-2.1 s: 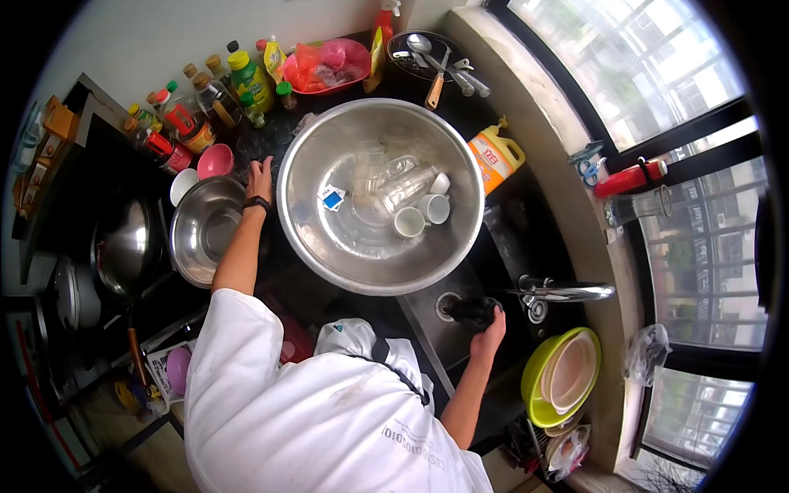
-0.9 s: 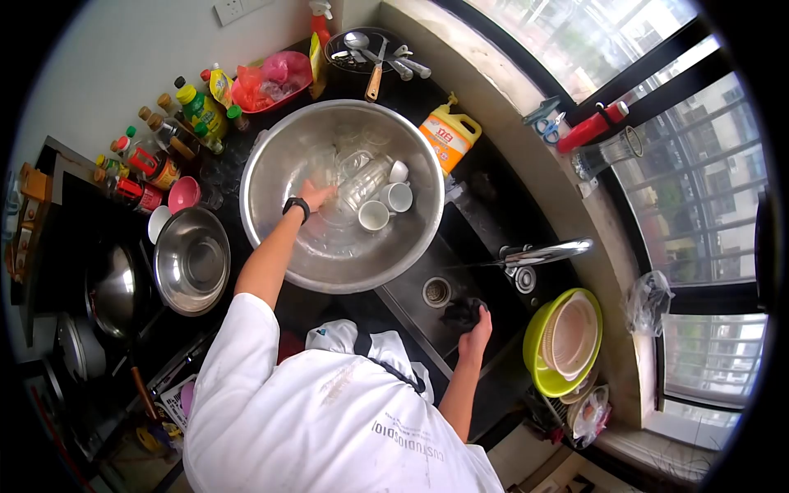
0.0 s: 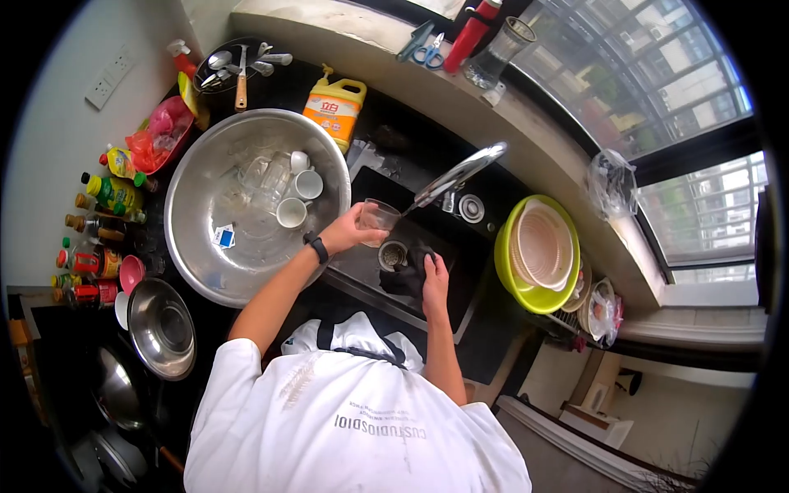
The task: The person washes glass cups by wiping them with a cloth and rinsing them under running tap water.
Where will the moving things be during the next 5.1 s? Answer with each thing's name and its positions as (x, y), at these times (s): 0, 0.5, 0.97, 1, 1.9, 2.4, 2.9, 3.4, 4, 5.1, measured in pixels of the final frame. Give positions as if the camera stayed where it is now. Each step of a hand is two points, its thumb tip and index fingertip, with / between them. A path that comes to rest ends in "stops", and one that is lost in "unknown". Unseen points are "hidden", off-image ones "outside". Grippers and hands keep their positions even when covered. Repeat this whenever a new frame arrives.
dark dishcloth: (406, 274) (402, 247) (393, 256) (393, 257) (395, 249) (394, 256) (407, 239) (396, 236) (398, 228) (398, 239)
left hand: (380, 229)/(376, 211) (387, 241)/(390, 206) (382, 240)/(392, 214) (382, 239)/(393, 213) (388, 242)/(392, 207) (392, 244)/(396, 209) (396, 236)/(390, 205) (387, 236)/(389, 205) (386, 239)/(386, 205) (385, 258)/(389, 211)
right hand: (427, 255)/(420, 251) (400, 254)/(410, 226) (385, 257)/(383, 238) (386, 255)/(384, 237) (403, 224)/(401, 228) (406, 220)/(401, 228) (415, 238)/(415, 217) (402, 230)/(401, 227) (400, 226)/(408, 219) (396, 245)/(403, 222)

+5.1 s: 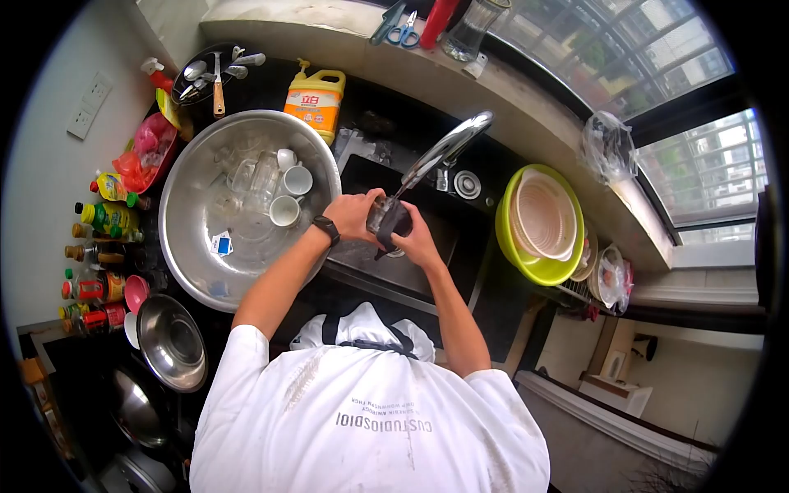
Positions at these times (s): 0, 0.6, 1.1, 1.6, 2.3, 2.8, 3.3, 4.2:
left hand: (381, 245)/(380, 196) (381, 248)/(386, 196) (380, 245)/(388, 200) (381, 242)/(388, 200) (380, 245)/(389, 201) (374, 245)/(390, 201) (379, 249)/(389, 202) (379, 245)/(396, 204)
right hand: (392, 230)/(396, 206) (390, 227)/(396, 207) (385, 228)/(394, 212) (386, 230)/(395, 206) (393, 212)/(395, 207) (394, 212)/(394, 212) (390, 229)/(396, 217) (376, 238)/(391, 210)

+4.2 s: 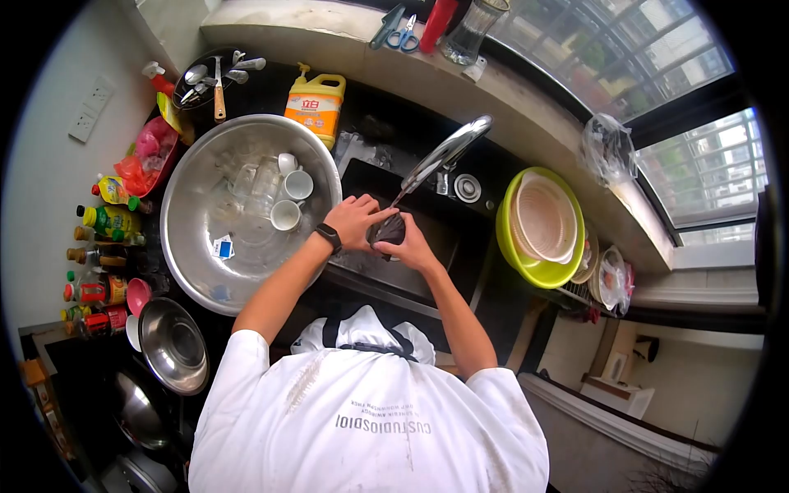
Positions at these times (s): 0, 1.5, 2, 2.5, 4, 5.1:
dark dishcloth: (388, 232) (406, 215) (391, 226) (389, 232) (392, 230) (399, 228)
left hand: (379, 249)/(396, 208) (385, 237)/(387, 191) (373, 238)/(390, 200) stops
right hand: (377, 242)/(392, 215) (411, 222)/(407, 207) (384, 223)/(393, 210) (384, 219)/(391, 213) (383, 234)/(396, 217) (402, 210)/(398, 213)

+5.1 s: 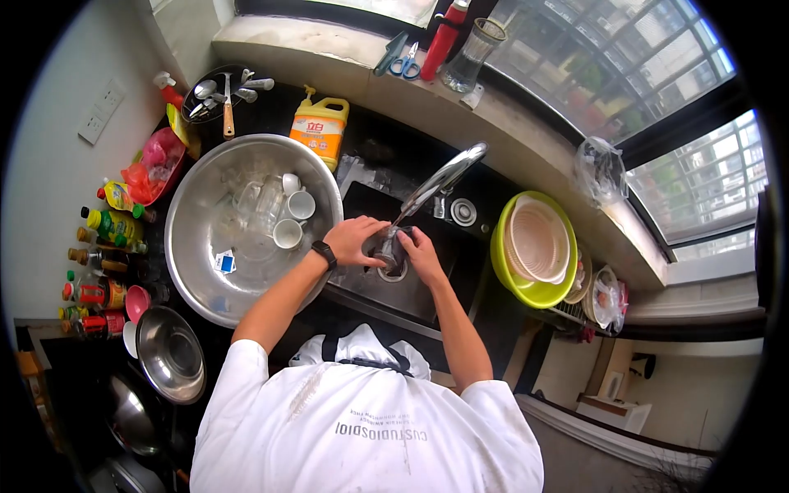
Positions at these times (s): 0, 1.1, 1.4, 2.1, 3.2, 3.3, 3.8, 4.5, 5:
dark dishcloth: (397, 249) (386, 237) (388, 238) (389, 244) (389, 246) (388, 248) (396, 247) (394, 245) (380, 236)
right hand: (400, 232)/(397, 234) (388, 255)/(386, 234) (380, 254)/(395, 222) (379, 253)/(395, 232) (382, 259)/(394, 233) (385, 250)/(394, 234) (394, 232)/(397, 233) (391, 238)/(396, 230) (385, 248)/(385, 232)

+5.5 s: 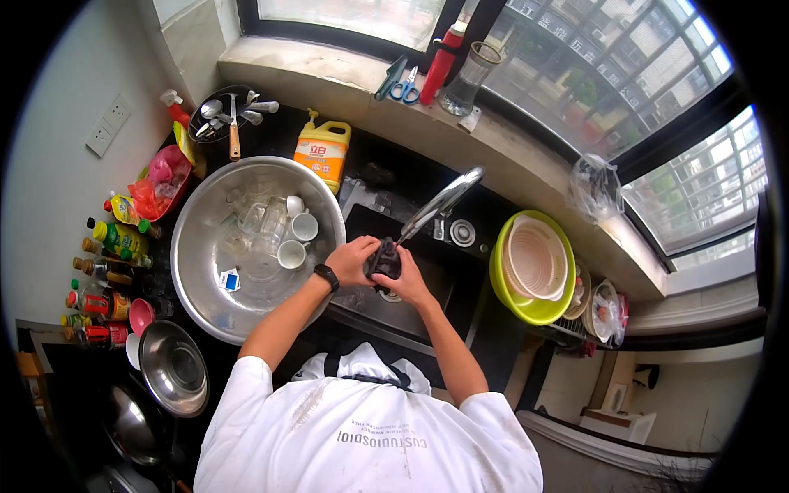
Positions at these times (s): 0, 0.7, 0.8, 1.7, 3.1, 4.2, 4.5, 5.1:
right hand: (374, 277)/(391, 244) (372, 277)/(389, 247) (374, 274)/(391, 248) (386, 267)/(387, 253) (385, 261)/(394, 248) (385, 272)/(394, 249) (388, 262)/(396, 253) (403, 257)/(397, 247)

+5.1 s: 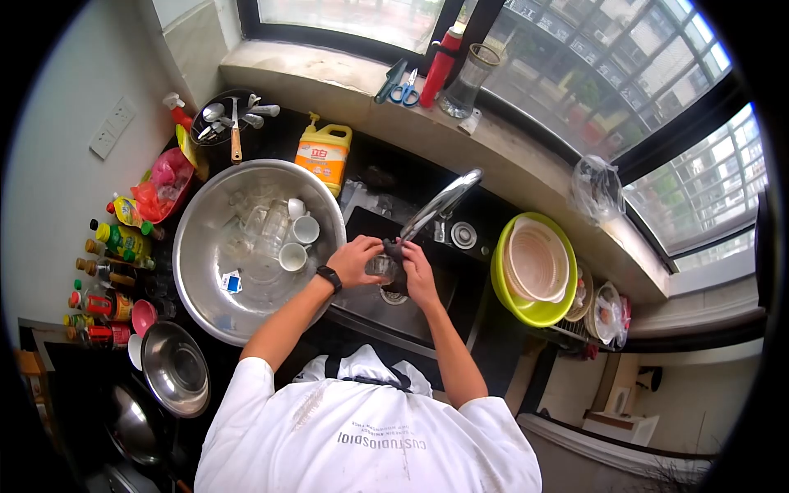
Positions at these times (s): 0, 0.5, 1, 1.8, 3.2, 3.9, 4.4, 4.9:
right hand: (403, 259)/(397, 249) (381, 269)/(390, 249) (403, 248)/(398, 245) (383, 266)/(390, 255) (380, 279)/(386, 265) (404, 247)/(403, 245) (384, 278)/(387, 266) (385, 264)/(390, 258)

